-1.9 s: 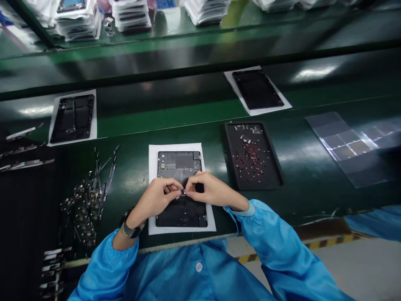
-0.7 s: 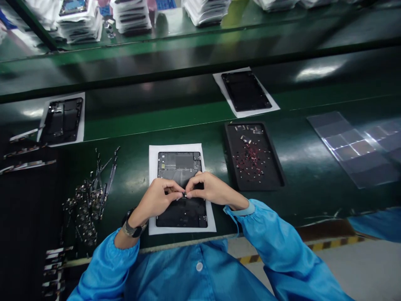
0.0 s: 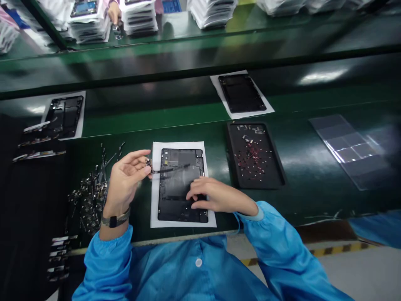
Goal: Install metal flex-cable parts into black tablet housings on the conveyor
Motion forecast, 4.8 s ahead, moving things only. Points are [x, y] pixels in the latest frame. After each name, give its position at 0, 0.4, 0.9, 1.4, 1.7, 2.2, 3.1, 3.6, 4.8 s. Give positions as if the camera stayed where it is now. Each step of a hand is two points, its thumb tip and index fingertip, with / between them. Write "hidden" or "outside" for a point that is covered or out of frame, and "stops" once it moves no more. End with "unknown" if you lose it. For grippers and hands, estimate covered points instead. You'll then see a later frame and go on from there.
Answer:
black tablet housing on white sheet: [183, 185] [183, 185] [183, 185] [183, 185] [183, 185] [183, 185] [183, 185] [182, 184] [147, 112]
black tablet housing on white sheet: [241, 93] [241, 93] [241, 93] [241, 93] [241, 93] [241, 93] [241, 93] [208, 90] [196, 138]
flex cable with metal connector: [159, 171] [188, 177] [190, 182] [189, 189] [186, 189] [188, 189] [188, 190] [93, 116] [93, 116]
left hand: [153, 167]/[150, 152] [181, 190]/[176, 186] [186, 200]/[180, 196] [185, 209]/[182, 206] [188, 209]/[182, 207] [185, 208]/[184, 209] [186, 208]/[185, 210] [167, 155]/[168, 147] [141, 80]/[138, 79]
right hand: [190, 206]/[189, 203] [188, 208]/[188, 213] [189, 211]/[188, 213] [189, 211]/[190, 215] [190, 211]/[192, 216] [189, 210]/[190, 214] [187, 210]/[188, 213] [214, 126]/[210, 125] [200, 161]/[199, 162]

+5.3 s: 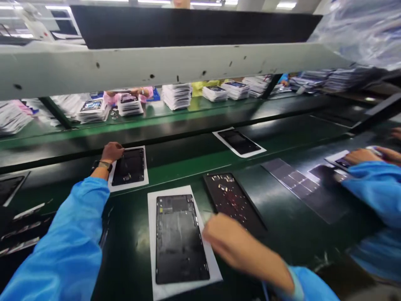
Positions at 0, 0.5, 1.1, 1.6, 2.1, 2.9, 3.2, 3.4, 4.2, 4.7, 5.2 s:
black tablet housing on white sheet: [129, 166] [121, 166] stops
flex cable with metal connector: hidden hidden hidden hidden outside outside [170, 271] [160, 241] [167, 267] [168, 271] [168, 271]
tiny red-wired component: hidden hidden [223, 210] [202, 210] [190, 217] [184, 241] [176, 257] [185, 232] [170, 258] stops
right hand: [208, 238]/[206, 243] [225, 207]/[220, 205] [225, 211]/[227, 206] [203, 213]/[206, 203] [192, 221]/[197, 211] [181, 239]/[184, 237] [173, 260]/[178, 259] [184, 231]/[187, 232] [168, 261]/[174, 261] [166, 266]/[171, 265] [167, 263]/[171, 263]

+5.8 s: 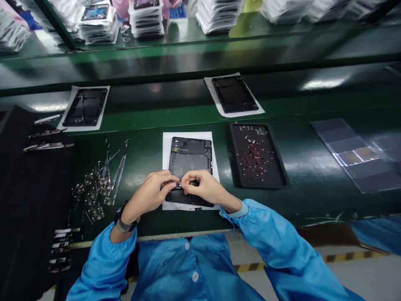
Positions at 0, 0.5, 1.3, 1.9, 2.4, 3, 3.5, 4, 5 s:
flex cable with metal connector: [180, 193] [177, 196] [177, 203] [155, 157] [201, 180] [201, 173] stops
left hand: [175, 183]/[182, 184] [177, 185]/[183, 186] [181, 188]/[184, 190] [148, 162]/[144, 153] [187, 184]/[182, 181] [194, 190]/[193, 187] [194, 192]/[193, 190] stops
right hand: [182, 187]/[183, 188] [182, 188]/[184, 189] [183, 192]/[183, 193] [203, 191]/[200, 188] [197, 192]/[196, 195] stops

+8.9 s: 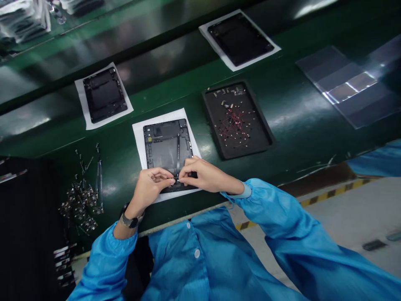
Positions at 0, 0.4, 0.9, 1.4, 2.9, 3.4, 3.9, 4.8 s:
black tablet housing on white sheet: [105, 94] [105, 94] [105, 94] [105, 94] hidden [148, 173] [149, 168] [149, 168]
flex cable with metal connector: [178, 158] [169, 156] [126, 180] [124, 184] [105, 207] [131, 188] [142, 184] [155, 169]
left hand: [176, 181]/[173, 178] [168, 178]/[163, 174] [130, 199]/[128, 199] [122, 199]/[119, 194] [109, 227]/[110, 227] [138, 204]/[135, 203] [147, 206]/[144, 205] [167, 189]/[171, 192]
right hand: [180, 180]/[183, 185] [180, 179]/[185, 185] [180, 180]/[185, 186] [175, 170]/[169, 167] unknown

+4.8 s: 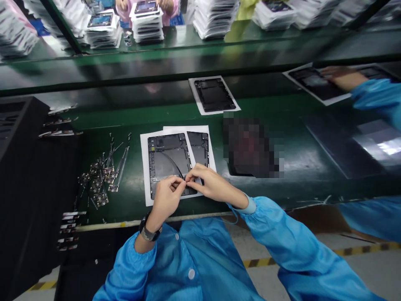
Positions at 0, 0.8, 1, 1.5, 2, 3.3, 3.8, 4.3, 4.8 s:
black tablet housing on white sheet: [170, 164] [170, 164] [170, 164] [170, 164] [170, 164] [172, 166] [167, 156] [145, 103] [152, 102]
black tablet housing on white sheet: [214, 94] [214, 94] [214, 94] [214, 94] [214, 94] [214, 94] [178, 83] [172, 64] [175, 138]
flex cable with metal connector: [175, 165] [180, 168] [180, 169] [182, 169] [181, 169] [176, 163] stops
left hand: [186, 182]/[188, 186] [184, 185]/[181, 185] [184, 186]/[181, 186] [183, 186]/[184, 187] [183, 186]/[185, 186] [151, 142]/[152, 134] [145, 120]/[144, 121] [122, 74]/[120, 76] [140, 73]/[136, 71]
right hand: [187, 182]/[186, 184] [186, 186]/[187, 191] [187, 187]/[187, 191] [188, 188]/[189, 192] [187, 187]/[188, 191] [204, 124]/[202, 125] [193, 102]/[197, 103] [199, 107]/[203, 114] [197, 172]/[200, 182]

